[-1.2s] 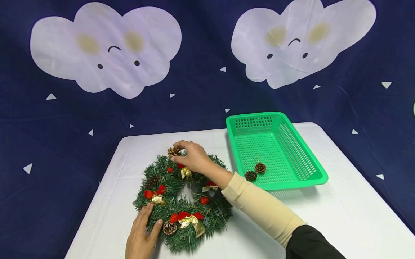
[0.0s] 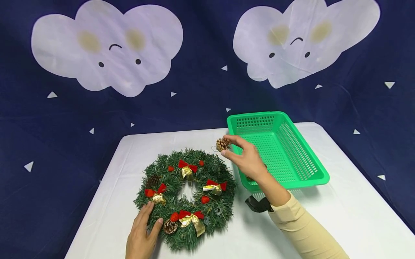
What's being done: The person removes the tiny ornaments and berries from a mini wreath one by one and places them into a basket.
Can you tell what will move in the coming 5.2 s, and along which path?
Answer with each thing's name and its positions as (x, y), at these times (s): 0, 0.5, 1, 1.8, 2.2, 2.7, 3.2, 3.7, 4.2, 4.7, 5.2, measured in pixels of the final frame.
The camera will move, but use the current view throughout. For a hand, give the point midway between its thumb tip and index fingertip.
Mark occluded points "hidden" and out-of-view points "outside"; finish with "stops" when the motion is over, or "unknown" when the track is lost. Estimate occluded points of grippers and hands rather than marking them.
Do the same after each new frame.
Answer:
golden-brown pine cone: (222, 145) (237, 148) (248, 151) (260, 154) (265, 153) (270, 155) (280, 173) stops
right hand: (222, 144) (236, 148) (249, 151) (261, 153) (265, 152) (271, 155) (274, 155) (267, 151) (252, 151) (237, 154) (220, 157)

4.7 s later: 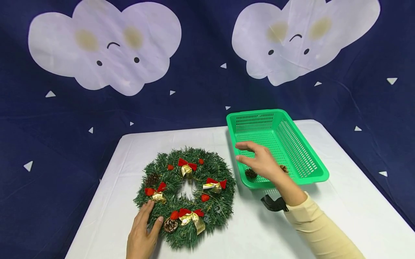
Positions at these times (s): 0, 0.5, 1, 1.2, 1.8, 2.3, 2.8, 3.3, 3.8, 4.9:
right hand: (236, 152) (219, 155) (203, 155) (197, 156) (182, 159) (169, 165) (160, 169) (156, 172) (150, 175) (149, 180)

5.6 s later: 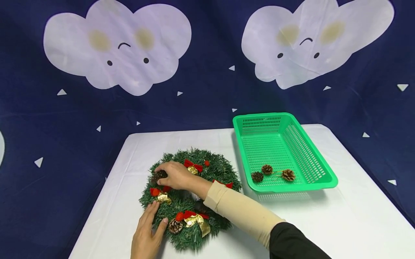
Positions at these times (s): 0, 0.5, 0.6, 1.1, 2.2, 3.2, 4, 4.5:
dark brown pine cone: (161, 176) (164, 170) (166, 168) (176, 163) (214, 156) (242, 152) (259, 156) (265, 158)
right hand: (156, 177) (160, 170) (162, 168) (173, 162) (212, 154) (240, 152) (259, 154) (264, 158)

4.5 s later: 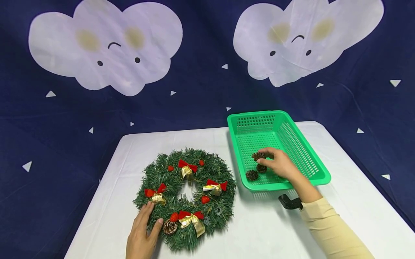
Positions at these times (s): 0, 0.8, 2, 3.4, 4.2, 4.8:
dark brown pine cone: (259, 157) (266, 166) (267, 180) stops
right hand: (258, 157) (264, 167) (250, 166) (208, 183) (189, 195) (178, 209)

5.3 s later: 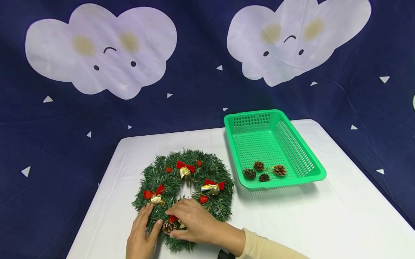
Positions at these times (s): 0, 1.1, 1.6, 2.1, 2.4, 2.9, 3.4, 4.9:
white-tipped pine cone: (169, 227) (169, 227) (170, 227) (170, 228) (170, 227) (170, 226) (168, 225) (183, 193)
right hand: (168, 224) (167, 228) (168, 226) (168, 226) (168, 226) (168, 225) (168, 222) (185, 192)

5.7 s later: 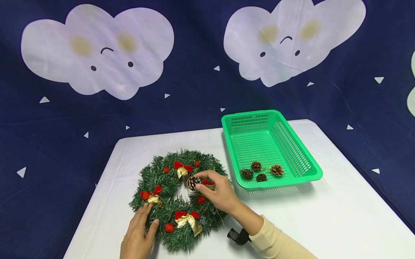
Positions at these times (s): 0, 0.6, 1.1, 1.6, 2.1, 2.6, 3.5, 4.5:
white-tipped pine cone: (194, 183) (211, 174) (226, 167) (234, 164) (240, 160) (247, 158) (253, 156) (251, 158)
right hand: (195, 182) (213, 173) (228, 165) (236, 163) (243, 158) (251, 156) (255, 154) (256, 152)

